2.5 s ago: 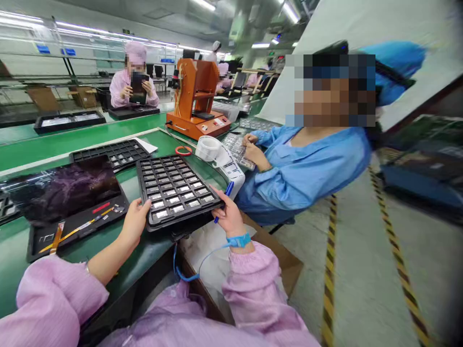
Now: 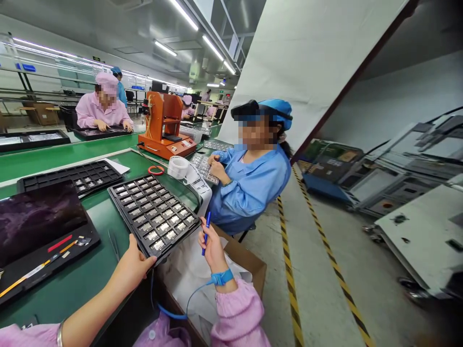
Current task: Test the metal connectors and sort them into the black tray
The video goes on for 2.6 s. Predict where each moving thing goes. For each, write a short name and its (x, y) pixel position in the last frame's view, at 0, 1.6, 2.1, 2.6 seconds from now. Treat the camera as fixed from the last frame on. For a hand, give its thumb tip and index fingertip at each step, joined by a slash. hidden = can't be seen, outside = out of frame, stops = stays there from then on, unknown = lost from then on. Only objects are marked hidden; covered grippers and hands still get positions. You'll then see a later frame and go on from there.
blue pen: (206, 232) hidden (180, 161) (212, 209)

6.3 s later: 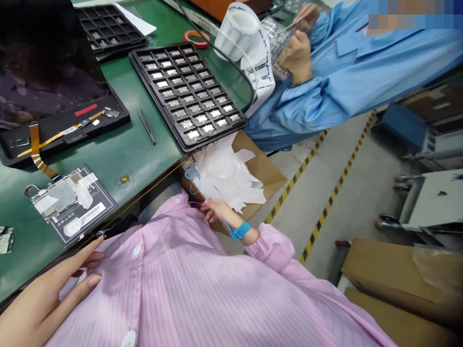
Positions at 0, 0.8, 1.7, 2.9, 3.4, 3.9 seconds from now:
left hand: (93, 273)/(99, 238) (169, 213)/(169, 205) (176, 200)/(179, 193) (214, 220)/(211, 226) (253, 225)/(265, 216) (247, 218)/(250, 202)
right hand: (205, 198)/(202, 202) (178, 206)/(174, 200) (185, 156)/(183, 158) (201, 172)/(204, 159) (397, 106)/(373, 87) (346, 138)/(351, 115)

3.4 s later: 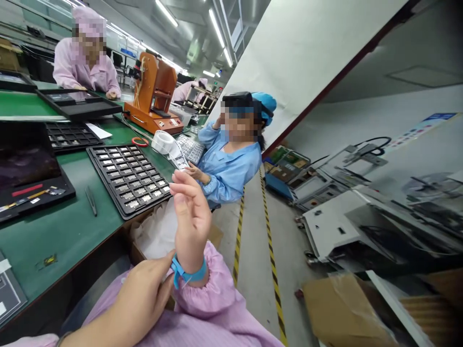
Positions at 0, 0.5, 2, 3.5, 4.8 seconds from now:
left hand: (170, 273)/(182, 264) (167, 268)/(172, 254) (173, 286)/(165, 291) (161, 283)/(156, 283) (108, 256)/(121, 238)
right hand: (179, 193)/(171, 187) (176, 204)/(167, 197) (252, 220)/(254, 238) (141, 240)/(134, 240) (136, 230)/(135, 230)

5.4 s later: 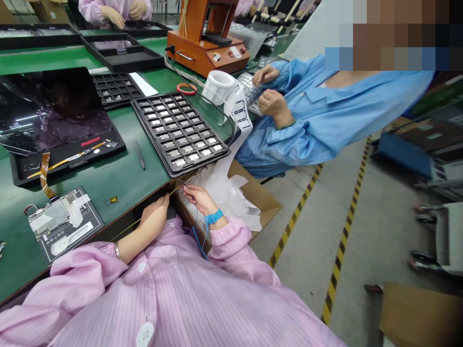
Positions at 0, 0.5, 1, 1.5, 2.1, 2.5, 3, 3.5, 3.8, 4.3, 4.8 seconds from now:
left hand: (159, 208)/(170, 194) (169, 209)/(173, 194) (95, 230)/(93, 213) outside outside outside outside outside outside outside outside
right hand: (183, 189)/(182, 190) (184, 185)/(186, 181) (112, 201)/(107, 200) (105, 192)/(108, 187) (103, 188)/(109, 184) stops

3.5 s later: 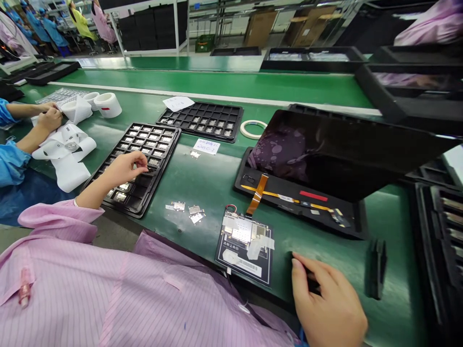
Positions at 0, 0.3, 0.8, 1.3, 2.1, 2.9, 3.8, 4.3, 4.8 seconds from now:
small black and gold test card: hidden hidden hidden hidden hidden hidden (298, 273) (300, 274) (308, 281)
silver metal connector: hidden hidden hidden hidden (158, 146) (192, 192) (187, 208) hidden hidden
silver metal connector: (147, 168) (171, 187) stops
silver metal connector: hidden hidden (152, 159) (174, 176) stops
silver metal connector: hidden hidden hidden (156, 153) (177, 182) stops
left hand: (148, 170)/(146, 168) (161, 166)/(161, 163) (153, 160)/(151, 161) (157, 158)/(157, 154) (161, 151)/(162, 147) (194, 192)/(191, 192) (188, 211)/(184, 204) unknown
right hand: (297, 263)/(295, 254) (297, 263)/(296, 255) (299, 263)/(295, 255) (298, 264)/(296, 255) (299, 264)/(295, 255) (297, 265)/(293, 257) (297, 278)/(305, 280) (302, 283)/(302, 279) (312, 284)/(311, 286)

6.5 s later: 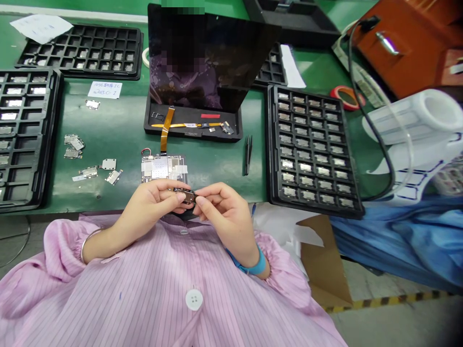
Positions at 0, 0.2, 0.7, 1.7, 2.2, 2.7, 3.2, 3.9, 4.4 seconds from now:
silver metal connector: (184, 196) (183, 199) (184, 205) (188, 158) (189, 161) stops
left hand: (188, 194)/(190, 188) (190, 197)/(187, 195) (189, 208)/(183, 209) (173, 179)/(177, 164) (173, 179)/(178, 164) (171, 179)/(176, 165) (160, 183)/(165, 170) (165, 209)/(169, 189) (165, 204)/(168, 190)
right hand: (197, 196)/(198, 196) (194, 197)/(198, 189) (186, 207)/(194, 205) (196, 154)/(196, 161) (188, 159)/(193, 158) (189, 158)/(193, 157) (191, 157)/(194, 156) stops

